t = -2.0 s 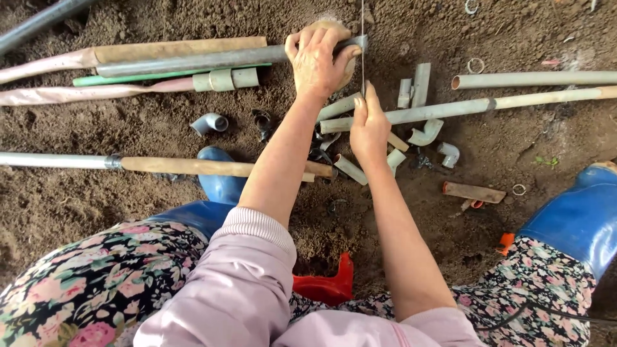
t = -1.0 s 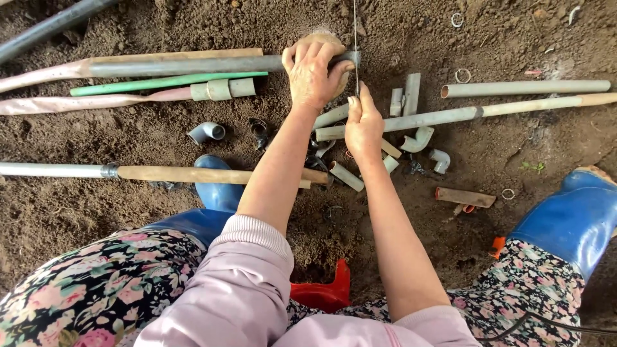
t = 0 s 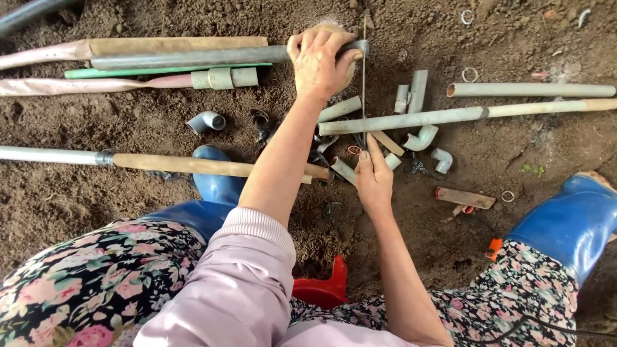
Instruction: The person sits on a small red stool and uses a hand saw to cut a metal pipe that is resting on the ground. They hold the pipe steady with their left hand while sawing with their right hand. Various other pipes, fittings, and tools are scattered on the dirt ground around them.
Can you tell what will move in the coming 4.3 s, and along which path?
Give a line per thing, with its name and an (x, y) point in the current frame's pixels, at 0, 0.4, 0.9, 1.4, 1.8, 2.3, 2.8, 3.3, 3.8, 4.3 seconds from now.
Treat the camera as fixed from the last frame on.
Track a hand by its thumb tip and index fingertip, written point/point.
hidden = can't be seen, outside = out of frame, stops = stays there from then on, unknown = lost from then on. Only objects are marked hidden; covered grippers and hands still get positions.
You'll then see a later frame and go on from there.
thin hand saw: (364, 92) (365, 54) (365, 81) (367, 56) (364, 73) (365, 53) (367, 55) (365, 81) (365, 82) (364, 59)
right hand: (364, 154)/(371, 135) (365, 101)/(371, 82) (365, 143)/(373, 125) (364, 102)/(372, 85) (362, 134)/(371, 114) (364, 95)/(372, 78) (364, 100)/(374, 82) (364, 142)/(372, 123) (363, 142)/(370, 122) (364, 106)/(370, 87)

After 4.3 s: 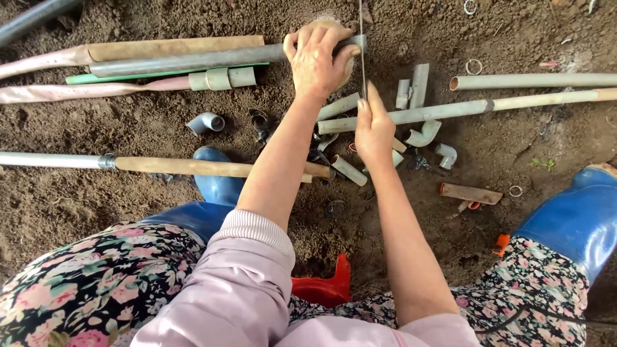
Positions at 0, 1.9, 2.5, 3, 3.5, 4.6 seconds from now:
thin hand saw: (362, 54) (425, 192) (396, 130) (376, 98) (373, 98) (372, 93)
grey metal pipe: (228, 58) (248, 143) (205, 83) (235, 57) stops
right hand: (363, 103)/(369, 82) (409, 241)/(415, 220) (393, 213)/(399, 188) (385, 167)/(387, 148) (378, 168)/(383, 150) (376, 161)/(380, 144)

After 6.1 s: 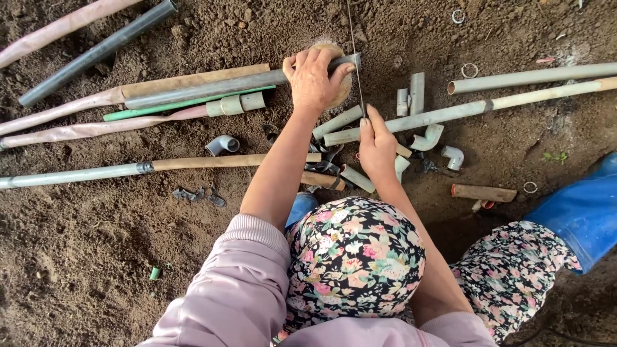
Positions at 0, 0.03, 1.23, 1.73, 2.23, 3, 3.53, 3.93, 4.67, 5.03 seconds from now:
thin hand saw: (358, 69) (357, 68) (359, 104) (355, 61) (358, 98) (357, 102) (358, 60) (358, 102) (357, 100) (360, 80)
right hand: (366, 122)/(368, 106) (365, 122)/(368, 106) (366, 162)/(370, 147) (361, 111)/(365, 94) (365, 159)/(370, 143) (365, 164)/(371, 147) (360, 109)/(366, 92) (364, 160)/(370, 142) (362, 157)/(370, 138) (365, 133)/(372, 117)

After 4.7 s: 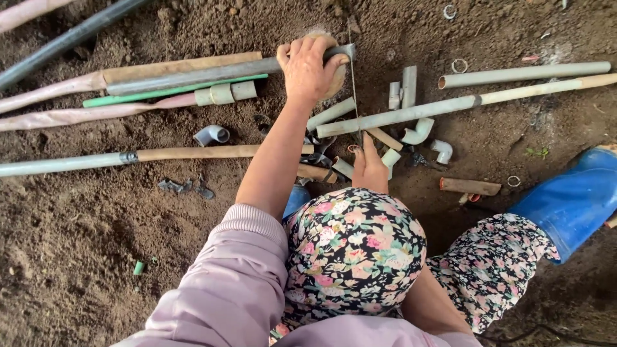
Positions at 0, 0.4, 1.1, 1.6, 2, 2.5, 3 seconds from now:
thin hand saw: (354, 92) (357, 71) (355, 68) (355, 64) (356, 53) (357, 91) (357, 54)
right hand: (358, 149)/(366, 130) (361, 125)/(368, 109) (360, 126)/(367, 108) (357, 121)/(366, 102) (359, 110)/(367, 93) (359, 150)/(366, 133) (358, 105)/(365, 87)

